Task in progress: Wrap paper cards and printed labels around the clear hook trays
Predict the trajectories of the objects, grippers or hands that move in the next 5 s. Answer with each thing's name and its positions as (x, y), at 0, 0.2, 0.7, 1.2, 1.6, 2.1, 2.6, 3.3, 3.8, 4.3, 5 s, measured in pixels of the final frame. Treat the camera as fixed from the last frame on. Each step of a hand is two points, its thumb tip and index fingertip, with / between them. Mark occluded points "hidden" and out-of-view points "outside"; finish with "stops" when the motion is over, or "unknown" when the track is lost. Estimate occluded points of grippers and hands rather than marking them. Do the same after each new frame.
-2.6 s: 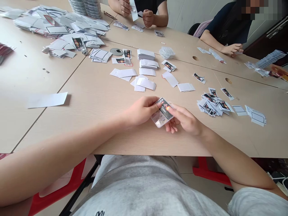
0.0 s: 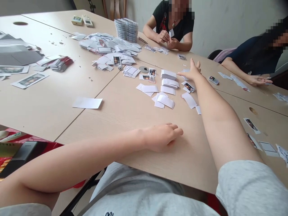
stack of clear hook trays: (185, 72) (183, 72) (182, 67) (128, 90) (131, 89) stops
clear hook tray: hidden hidden hidden hidden hidden hidden hidden (133, 80) (161, 125) (167, 129) (176, 145)
black printed label: hidden hidden hidden hidden hidden hidden hidden (241, 126) (236, 113) (225, 117) (197, 120)
black printed label on white backing: hidden hidden hidden hidden hidden hidden hidden hidden (223, 115) (208, 120) (182, 125)
left hand: (174, 141)/(180, 138) (174, 140)/(183, 135) (174, 140)/(182, 133) (173, 141)/(183, 134) (173, 140)/(182, 134) (157, 113)/(158, 98) (138, 84)/(134, 74) (143, 89)/(135, 70) (157, 143)/(171, 107) (163, 140)/(168, 128) (186, 129)/(176, 126)
right hand: (181, 75)/(193, 61) (178, 77)/(187, 69) (177, 69)/(183, 62) (126, 100)/(119, 86) (150, 84)/(149, 73) (232, 111)/(227, 105) (234, 122)/(229, 118) (237, 118)/(234, 119) (238, 114)/(235, 110) (219, 118)/(224, 109) (200, 124)/(192, 123)

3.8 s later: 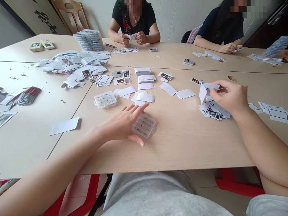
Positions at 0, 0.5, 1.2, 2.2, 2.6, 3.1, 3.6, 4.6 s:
clear hook tray: (144, 125) (151, 127) (161, 139) stops
black printed label: (212, 89) (199, 97) (173, 109) (161, 114) (157, 120) (158, 121) (158, 120) (155, 71)
black printed label on white backing: (203, 95) (190, 104) (166, 117) (166, 114) stops
white label backing paper: hidden hidden hidden hidden (160, 125) (161, 125) (162, 124) (163, 73)
left hand: (143, 144)/(148, 105) (147, 139)/(152, 126) (163, 122)/(157, 121) (153, 115)/(149, 119) (152, 119)/(152, 120) (156, 126)/(155, 127) (155, 125)/(155, 127) (155, 71)/(152, 73)
right hand: (213, 89)/(210, 87) (195, 99)/(196, 90) (178, 112)/(169, 113) (176, 111)/(174, 110) (164, 124)/(162, 121) (163, 125)/(161, 122) (165, 123)/(163, 122) (166, 65)/(168, 69)

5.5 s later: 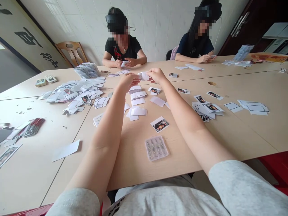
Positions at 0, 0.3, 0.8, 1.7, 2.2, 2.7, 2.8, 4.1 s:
left hand: (140, 78)/(138, 76) (138, 78)/(137, 78) (137, 76)/(137, 76) (137, 75)/(138, 77) (136, 76)/(134, 77) (136, 78)/(134, 79) (135, 78)/(133, 81) (134, 75)/(133, 77)
right hand: (147, 73)/(148, 75) (147, 74)/(149, 76) (148, 74)/(150, 76) (151, 75)/(153, 78) (152, 77)/(153, 79) stops

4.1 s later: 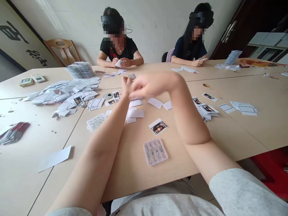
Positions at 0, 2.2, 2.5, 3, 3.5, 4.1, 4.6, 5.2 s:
clear hook tray: (155, 152) (155, 152) (155, 152) (155, 152) (155, 152) (155, 152) (143, 151) (146, 128)
black printed label: (132, 77) (139, 80) (140, 81) (141, 94) (148, 108) (150, 105) (154, 103) (156, 106)
left hand: (131, 76)/(130, 78) (141, 80)/(139, 83) (141, 80)/(139, 83) (139, 95)/(139, 97) (147, 118)/(149, 116) (152, 120)/(152, 110) (135, 167)/(151, 140) (150, 137)/(144, 120)

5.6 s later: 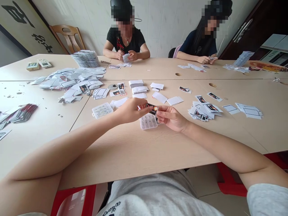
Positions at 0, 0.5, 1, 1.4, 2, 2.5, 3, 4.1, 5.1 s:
clear hook tray: (148, 121) (148, 121) (150, 121) (148, 118) (152, 113) (155, 116) stops
black printed label: (150, 109) (155, 110) (159, 110) (163, 104) (158, 106) (156, 109) stops
left hand: (154, 108)/(143, 113) (155, 111)/(143, 116) (153, 126)/(142, 119) (148, 127)/(145, 112) (152, 122)/(149, 107) (158, 107)/(148, 111) (153, 109)/(149, 111) stops
right hand: (158, 114)/(154, 111) (156, 112)/(155, 112) (160, 109)/(162, 116) (162, 105)/(162, 107) (159, 108)/(159, 109) (157, 109)/(159, 114) (159, 108)/(161, 113) (160, 108)/(165, 115) (159, 109)/(164, 116)

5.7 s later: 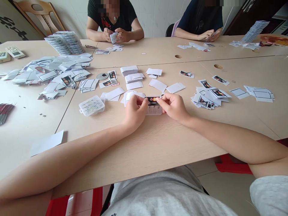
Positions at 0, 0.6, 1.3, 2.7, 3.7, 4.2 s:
left hand: (146, 100)/(144, 104) (146, 100)/(144, 104) (146, 98)/(142, 102) (147, 94)/(149, 106) (150, 98)/(152, 100) (152, 100)/(151, 100)
right hand: (156, 99)/(162, 106) (157, 100)/(162, 107) (156, 98)/(170, 106) (156, 93)/(155, 104) (165, 88)/(165, 83) (157, 100)/(160, 109)

